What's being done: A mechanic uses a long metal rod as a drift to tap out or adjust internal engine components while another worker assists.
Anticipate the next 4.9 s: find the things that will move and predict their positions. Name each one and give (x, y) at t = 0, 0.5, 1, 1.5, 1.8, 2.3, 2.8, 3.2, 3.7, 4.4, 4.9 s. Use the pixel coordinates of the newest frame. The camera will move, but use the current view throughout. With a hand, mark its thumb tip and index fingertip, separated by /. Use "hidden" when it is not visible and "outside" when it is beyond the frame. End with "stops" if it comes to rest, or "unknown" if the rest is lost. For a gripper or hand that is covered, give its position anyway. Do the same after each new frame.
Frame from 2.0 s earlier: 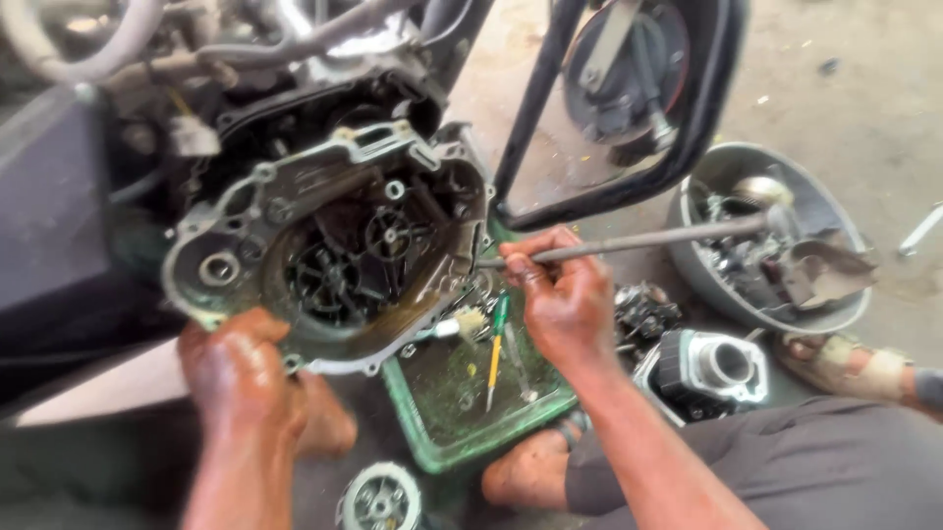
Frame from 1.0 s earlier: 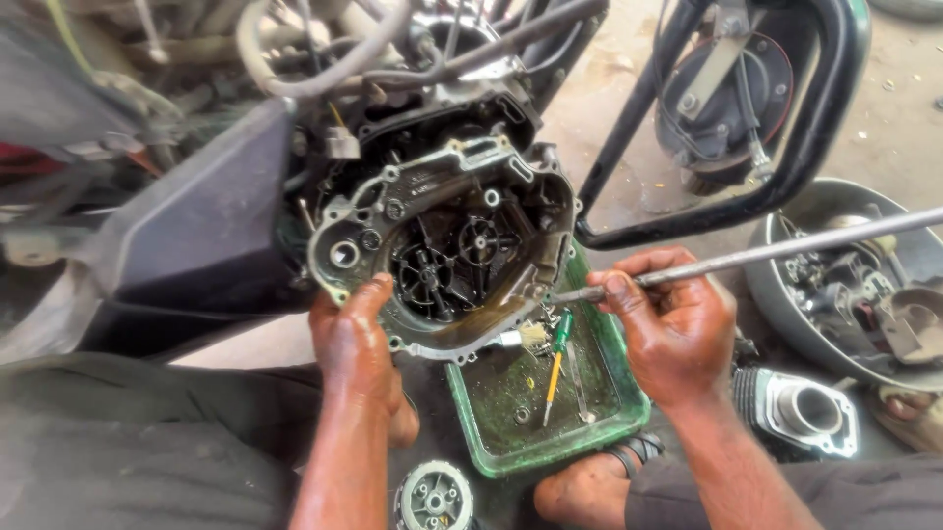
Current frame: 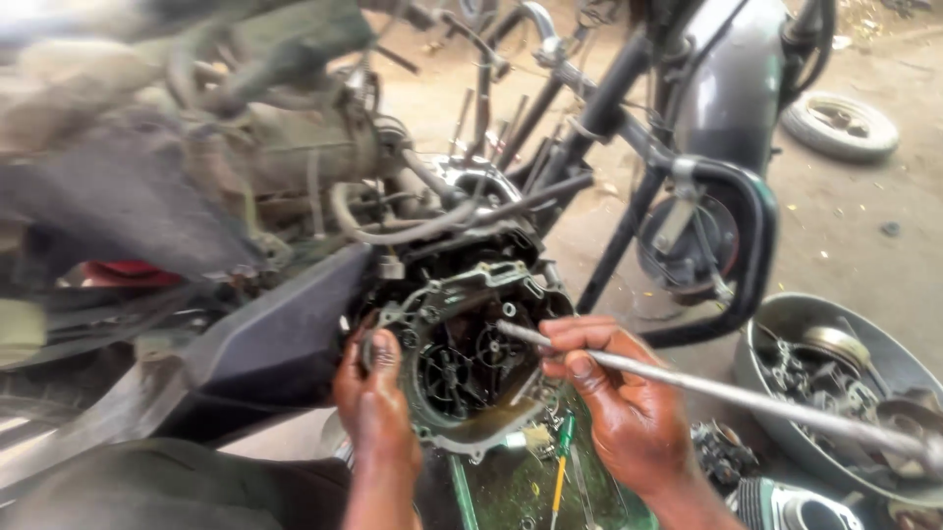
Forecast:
long metal rod with flared head: (685, 381) (546, 286) (517, 249) (529, 300) (544, 291) (626, 313) (575, 311) (554, 273) (520, 290) (565, 266) (548, 274)
oily metal engine casing half: (471, 361) (431, 363) (434, 360) (440, 371) (438, 377) (458, 361) (456, 360) (448, 364) (435, 361) stops
left hand: (383, 330)/(382, 318) (382, 334)/(372, 311) (384, 332)/(378, 314) (388, 338)/(382, 321) (392, 343)/(386, 324) (398, 342)/(394, 325) (395, 337)/(390, 320) (389, 333)/(386, 319) stops
right hand: (572, 354)/(556, 346) (414, 292)/(418, 289) (403, 297)/(415, 302) (416, 297)/(423, 296) (424, 308)/(428, 314) (452, 286)/(454, 283) (452, 303)/(453, 301) (440, 297)/(444, 296) (417, 298)/(421, 297) (430, 277)/(434, 280) (423, 286)/(424, 291)

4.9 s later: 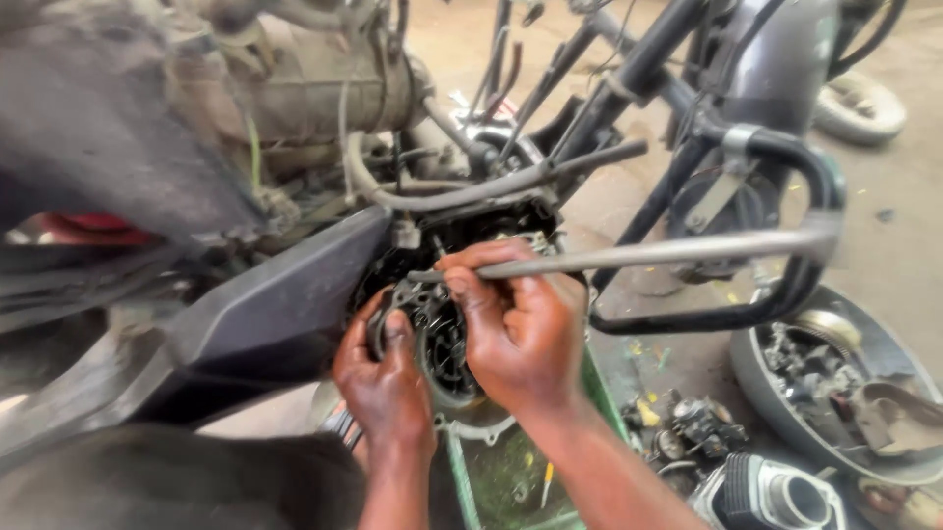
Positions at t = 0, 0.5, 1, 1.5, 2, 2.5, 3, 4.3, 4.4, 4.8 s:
long metal rod with flared head: (611, 258) (711, 230) (816, 335) (774, 277) (603, 196) (592, 201) (702, 232) (585, 396) (644, 423) (578, 411)
oily metal engine casing half: (460, 342) (477, 329) (498, 334) (497, 334) (470, 337) (481, 325) (493, 331) (493, 327) (487, 328) (486, 325)
left hand: (400, 311)/(392, 294) (402, 304)/(393, 295) (431, 300)/(410, 289) (381, 293)/(404, 325) (381, 290)/(392, 303) (392, 287)/(400, 293) (395, 284)/(406, 297) (378, 309)/(396, 284) (362, 314)/(393, 277) (351, 312)/(393, 283)
right hand: (462, 265)/(462, 270) (562, 258)/(559, 257) (715, 338)/(710, 329) (630, 263)/(634, 263) (481, 241)/(488, 241) (516, 223)/(520, 223) (565, 213)/(567, 217) (479, 412)/(489, 409) (493, 408)/(502, 401) (442, 397)/(457, 391)

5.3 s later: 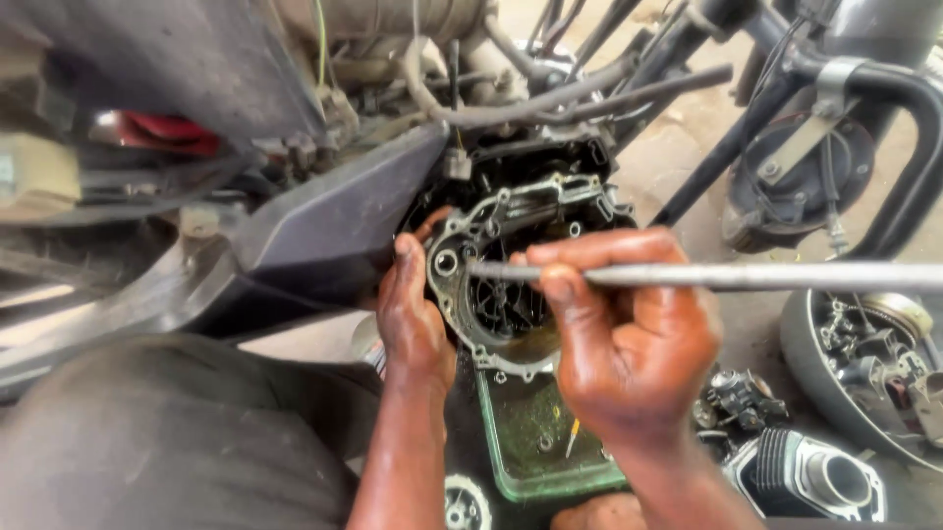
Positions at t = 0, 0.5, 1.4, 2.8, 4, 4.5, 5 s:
long metal rod with flared head: (685, 275) (790, 295) outside (864, 294) (780, 321) (773, 330) (768, 336)
oily metal engine casing half: (523, 280) (534, 274) (599, 278) (580, 281) (542, 268) hidden hidden
left hand: (396, 234)/(444, 214) (450, 235)/(449, 227) (536, 189)/(536, 177) (539, 201)/(553, 174) (468, 212)/(480, 197) unknown
right hand: (547, 266)/(563, 263) (670, 286)/(686, 276) (810, 337)/(823, 331) (684, 268)/(716, 256) (656, 314)/(666, 286) unknown

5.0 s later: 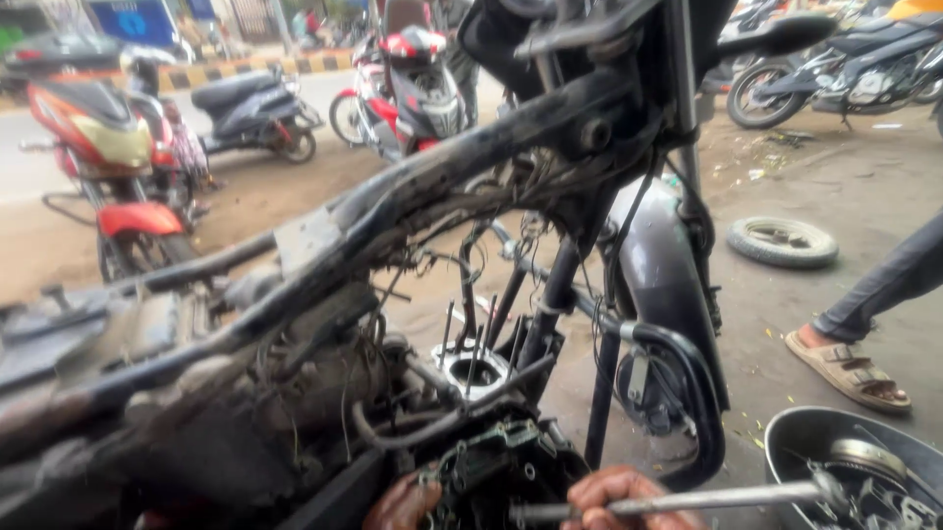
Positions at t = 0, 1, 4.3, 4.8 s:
long metal rod with flared head: (670, 503) (688, 523) hidden hidden
right hand: (616, 511)/(592, 516) outside unknown

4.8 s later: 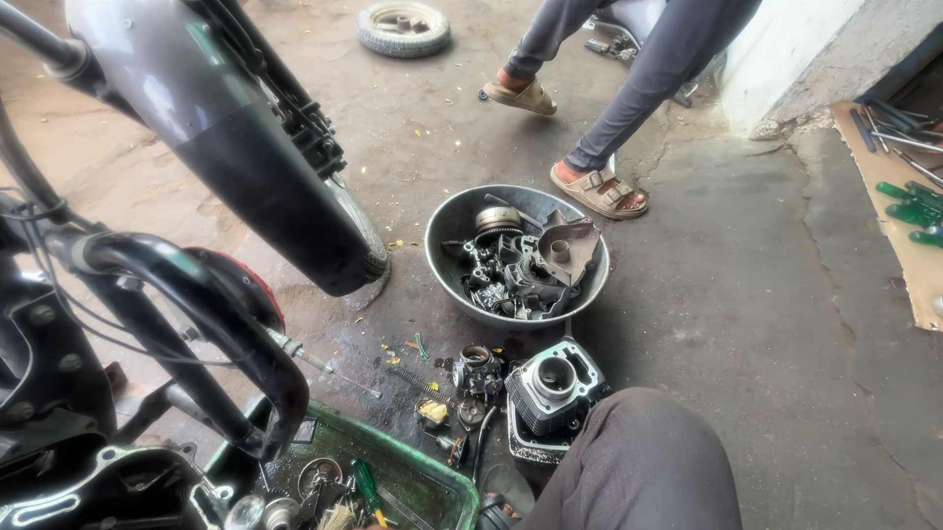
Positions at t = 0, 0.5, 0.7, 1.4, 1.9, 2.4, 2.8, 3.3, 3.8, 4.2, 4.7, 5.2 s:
long metal rod with flared head: hidden (286, 526) (357, 436) outside outside outside outside outside outside outside outside outside
oily metal engine casing half: hidden outside (110, 523) outside outside outside outside outside outside outside outside outside

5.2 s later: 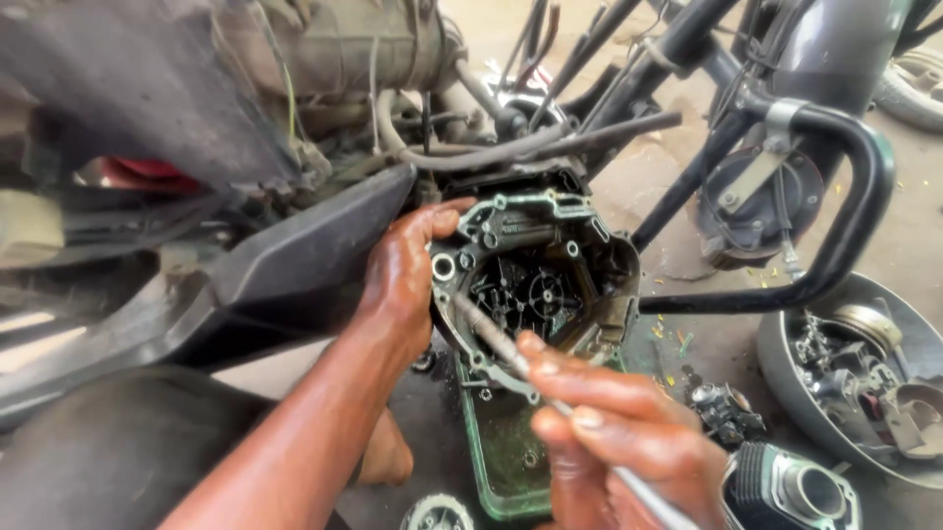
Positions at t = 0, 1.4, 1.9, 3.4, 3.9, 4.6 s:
long metal rod with flared head: (582, 434) (635, 406) (670, 401) (653, 332) (648, 323) (665, 398)
right hand: (533, 400)/(563, 397) (523, 349)/(560, 348) (538, 341)/(575, 337) (515, 304)/(548, 310) (516, 297)/(549, 299) (545, 344)/(575, 334)

